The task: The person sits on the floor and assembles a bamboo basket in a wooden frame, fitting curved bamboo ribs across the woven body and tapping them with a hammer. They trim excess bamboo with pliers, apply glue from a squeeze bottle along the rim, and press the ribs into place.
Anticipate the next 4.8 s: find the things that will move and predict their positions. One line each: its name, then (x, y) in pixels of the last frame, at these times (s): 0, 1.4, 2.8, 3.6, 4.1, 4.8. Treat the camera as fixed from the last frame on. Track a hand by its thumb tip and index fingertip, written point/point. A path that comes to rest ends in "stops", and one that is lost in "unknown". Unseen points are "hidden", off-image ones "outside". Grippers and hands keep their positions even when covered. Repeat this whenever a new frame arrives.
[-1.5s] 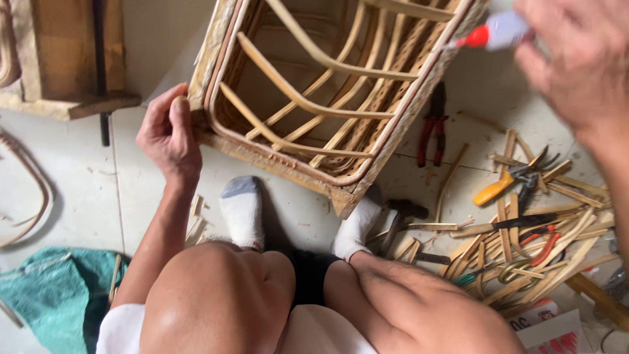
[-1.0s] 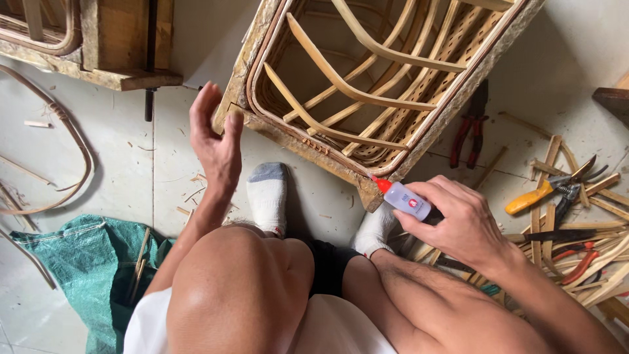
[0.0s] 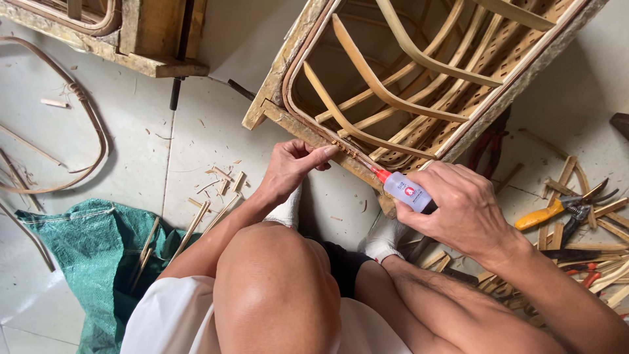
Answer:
glue squeeze bottle with red cap: (406, 191) (563, 159) (563, 113) stops
red and black pliers: (490, 146) (490, 146) (415, 152) (400, 154) (453, 151) (414, 154)
bamboo basket in wooden frame: (408, 84) (378, 79) (423, 54) (414, 67) (411, 71) (420, 58)
left hand: (328, 151)/(325, 157) (293, 125)/(276, 136) (343, 115)/(312, 130) (350, 125)/(321, 137) (363, 150)/(332, 158) (325, 127)/(315, 138)
right hand: (403, 200)/(412, 183) (539, 156)/(558, 145) (453, 195)/(444, 153) (455, 189)/(447, 165) (511, 190)/(492, 146) (430, 193)/(437, 177)

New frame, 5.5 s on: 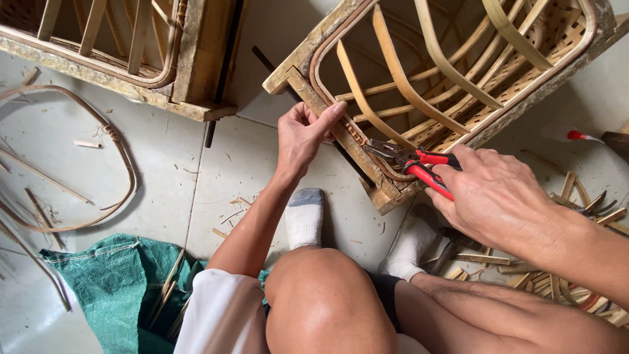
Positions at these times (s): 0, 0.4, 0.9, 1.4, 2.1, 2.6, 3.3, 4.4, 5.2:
glue squeeze bottle with red cap: (559, 133) (559, 133) (559, 133) (559, 133) (559, 133) (581, 128) (446, 213) (424, 196) (382, 175)
red and black pliers: (413, 163) (414, 159) (456, 170) (493, 175) (493, 162) stops
bamboo basket in wooden frame: (437, 84) (449, 73) (444, 71) (424, 80) (376, 94) (393, 100) (423, 106) (431, 91) (436, 73)
left hand: (338, 106)/(317, 124) (347, 106)/(324, 125) (324, 100)/(310, 110) (303, 76)/(276, 50) (286, 183)/(242, 113) (300, 170)/(255, 109) (320, 168)/(272, 107) (325, 167)/(276, 105) (328, 165)/(278, 101)
right hand: (440, 203)/(443, 174) (453, 195)/(455, 167) (481, 200)/(481, 169) (473, 190)/(481, 194) (527, 158)/(553, 157) (547, 121)/(559, 111) (429, 223)/(434, 202) (413, 202)/(420, 183) (379, 179)/(391, 163)

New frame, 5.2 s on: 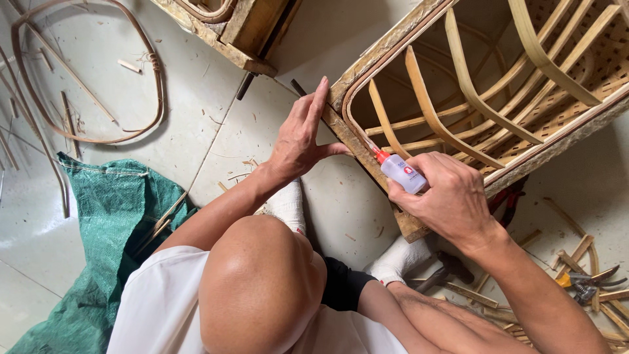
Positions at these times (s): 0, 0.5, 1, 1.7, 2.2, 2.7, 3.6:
glue squeeze bottle with red cap: (401, 172) (444, 112) (475, 49) (492, 200) (502, 187) (473, 218) (476, 222)
bamboo basket in wooden frame: (482, 98) (485, 91) (486, 102) (437, 103) (433, 100) (438, 109) (449, 99)
left hand: (349, 156)/(322, 79) (347, 155)/(321, 79) (343, 156)/(321, 82) (322, 160)/(297, 88) (318, 160)/(291, 88) (324, 159)/(296, 87) (328, 158)/(301, 85)
right hand: (395, 181)/(411, 169) (440, 129)/(453, 101) (486, 66)/(494, 32) (497, 207)/(482, 197) (511, 192)/(488, 185) (478, 224)/(462, 207) (478, 226)/(468, 212)

